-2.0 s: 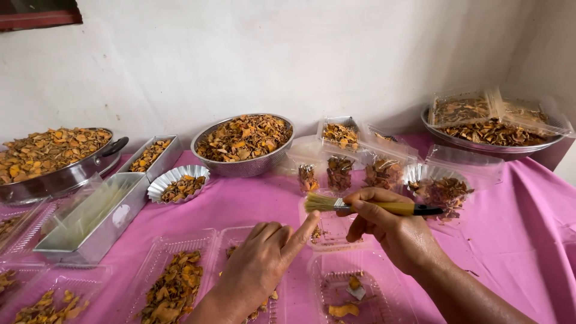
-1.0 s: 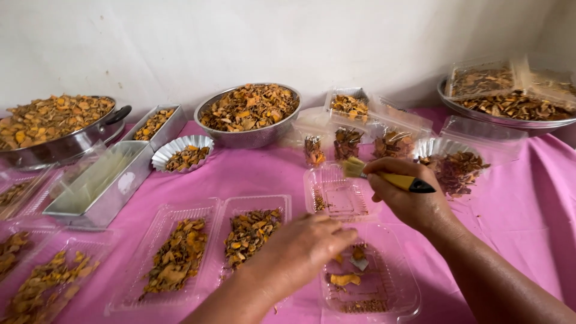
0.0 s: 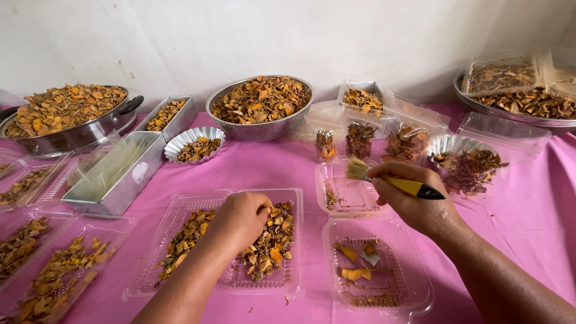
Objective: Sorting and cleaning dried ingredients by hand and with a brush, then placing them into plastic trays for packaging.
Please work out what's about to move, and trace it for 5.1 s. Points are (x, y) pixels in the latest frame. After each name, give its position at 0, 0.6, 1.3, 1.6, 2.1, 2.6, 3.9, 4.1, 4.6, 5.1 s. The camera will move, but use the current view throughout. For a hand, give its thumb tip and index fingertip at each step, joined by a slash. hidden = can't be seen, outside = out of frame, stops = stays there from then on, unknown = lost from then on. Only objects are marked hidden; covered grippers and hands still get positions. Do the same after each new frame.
yellow-handled brush: (394, 182) (371, 207) (398, 179) (400, 179) (395, 182) (363, 227) (409, 170) (407, 173) (395, 180) (361, 220)
dried orange-brown slice: hidden (302, 202) (348, 252) (364, 277) stops
dried orange-brown slice: hidden hidden hidden hidden hidden (284, 213) (353, 211) hidden hidden hidden
left hand: (263, 211)/(270, 215) (294, 207)/(299, 211) (350, 238)/(340, 248) (275, 216)/(281, 216) (271, 214)/(275, 217) (288, 217)/(288, 213) (350, 218)/(350, 215) (348, 225)/(348, 226) (253, 224)/(258, 226) (290, 211)/(297, 204)
right hand: (377, 182)/(366, 176) (351, 211)/(340, 203) (375, 177)/(368, 172) (375, 178)/(365, 172) (372, 184)/(362, 177) (341, 237)/(330, 229) (388, 170)/(379, 165) (385, 170)/(375, 166) (373, 180)/(364, 176) (340, 226)/(327, 220)

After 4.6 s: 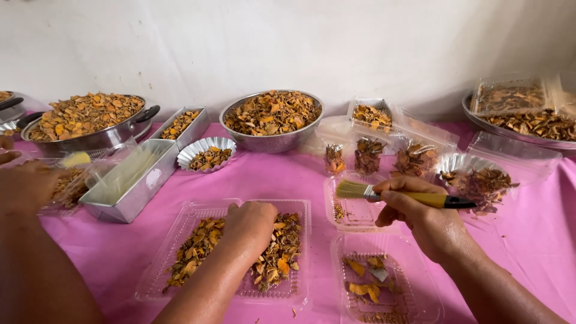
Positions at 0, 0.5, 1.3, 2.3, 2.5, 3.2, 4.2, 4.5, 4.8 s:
yellow-handled brush: (405, 196) (370, 234) (415, 189) (405, 196) (405, 197) (370, 235) (415, 189) (406, 195) (405, 196)
dried orange-brown slice: hidden (301, 216) (330, 215) hidden hidden hidden hidden hidden hidden
left hand: (261, 233)/(266, 236) (300, 222)/(306, 216) (328, 219)/(327, 217) (264, 227)/(276, 227) (273, 220)/(282, 222) (310, 217)/(313, 210) (304, 252)/(302, 247) (262, 264)/(270, 268) (251, 256)/(268, 261)
right hand: (383, 195)/(374, 190) (349, 240)/(336, 232) (399, 192)/(387, 190) (382, 198)/(376, 194) (380, 198)/(375, 195) (349, 235)/(335, 225) (392, 187)/(386, 183) (383, 194)/(377, 191) (383, 195)/(376, 191)

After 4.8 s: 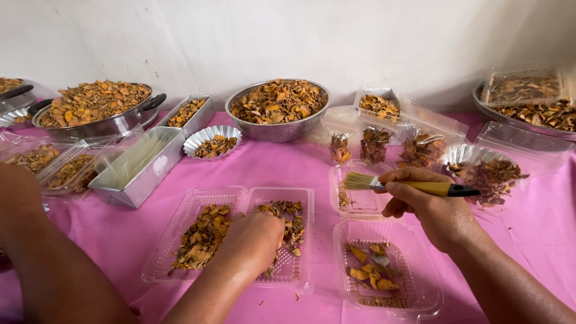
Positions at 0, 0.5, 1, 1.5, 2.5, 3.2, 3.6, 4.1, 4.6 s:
yellow-handled brush: (411, 187) (370, 237) (392, 209) (419, 184) (407, 192) (403, 194) (402, 195) (397, 200) (385, 205)
dried orange-brown slice: hidden (297, 207) (319, 207) (358, 222) hidden hidden hidden hidden hidden
dried orange-brown slice: hidden hidden hidden hidden hidden hidden hidden (272, 198) (309, 212)
left hand: (255, 245)/(272, 249) (294, 222)/(300, 194) (312, 209)/(307, 165) (351, 220)/(364, 214) (253, 215)/(265, 213) (259, 208)/(268, 204) (255, 217)/(268, 213) (263, 201)/(268, 188) (302, 214)/(299, 179)
right hand: (388, 186)/(381, 182) (347, 243)/(333, 239) (373, 215)/(362, 216) (396, 186)/(386, 182) (382, 193)/(377, 189) (378, 196)/(372, 193) (378, 197)/(372, 194) (371, 203)/(366, 199) (365, 207)/(357, 193)

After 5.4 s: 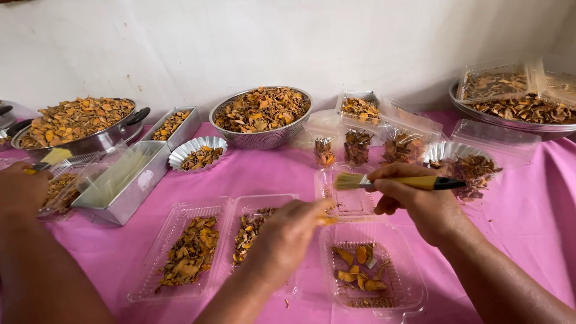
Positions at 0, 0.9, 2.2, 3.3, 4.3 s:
yellow-handled brush: (400, 182) (387, 194) (351, 226) (351, 238) (390, 194)
left hand: (315, 219)/(330, 201) (280, 228)/(279, 233) (280, 233)/(283, 223) (284, 238)/(287, 226) (356, 264)/(359, 266)
right hand: (376, 183)/(369, 179) (362, 196)/(354, 191) (338, 232)/(325, 226) (332, 244)/(316, 231) (367, 193)/(357, 182)

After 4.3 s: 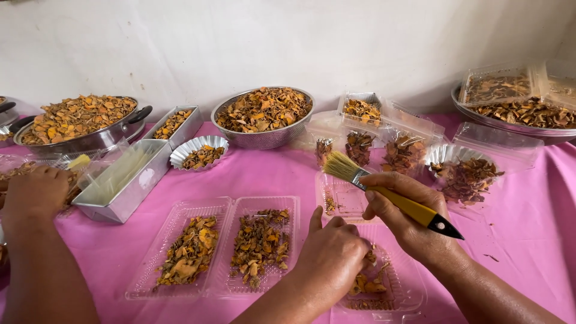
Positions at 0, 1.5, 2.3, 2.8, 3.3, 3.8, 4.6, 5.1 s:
yellow-handled brush: (392, 195) (387, 199) (368, 223) (354, 248) (367, 232) (406, 181) (392, 190) (377, 208)
dried orange-brown slice: hidden hidden hidden (286, 213) (295, 214) (328, 205) hidden hidden
left hand: (357, 265)/(360, 268) (260, 258)/(278, 241) (249, 227)/(253, 206) (284, 214)/(271, 181) (293, 213)/(278, 172) (323, 210)/(327, 202) (242, 252)/(264, 249) (268, 226)/(270, 225)
right hand: (370, 195)/(359, 183) (365, 199)/(356, 187) (345, 229)/(333, 218) (341, 256)/(317, 250) (347, 239)/(332, 236) (381, 183)/(375, 176) (369, 191)/(361, 184) (357, 212)/(347, 205)

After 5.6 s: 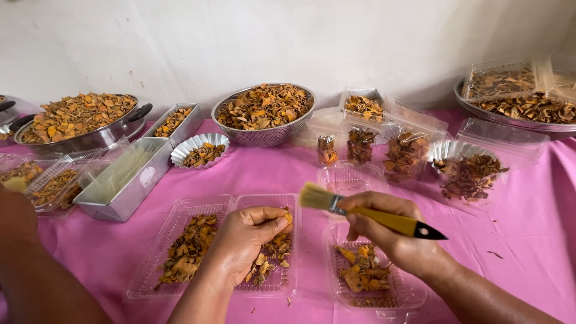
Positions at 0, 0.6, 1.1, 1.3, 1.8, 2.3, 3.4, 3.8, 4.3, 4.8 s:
yellow-handled brush: (373, 215) (405, 179) (404, 184) (398, 187) (397, 188) (397, 188) (380, 205) (352, 241) (352, 239) (352, 226)
dried orange-brown slice: hidden hidden hidden hidden hidden hidden (291, 229) (278, 212) (278, 222) (279, 223)
left hand: (287, 225)/(287, 212) (369, 264)/(359, 263) (266, 257)/(272, 240) (245, 253)/(260, 257) (236, 256)/(256, 252) (238, 265)/(260, 262) (287, 234)/(288, 230) (280, 221)/(279, 212) (277, 232)/(280, 221) (277, 233)/(279, 224)
right hand: (352, 218)/(340, 209) (383, 177)/(376, 169) (380, 180)/(372, 174) (374, 184)/(366, 178) (375, 186)/(366, 178) (374, 186)/(366, 179) (361, 213)/(350, 206) (334, 251)/(322, 248) (335, 250)/(321, 245) (339, 236)/(324, 226)

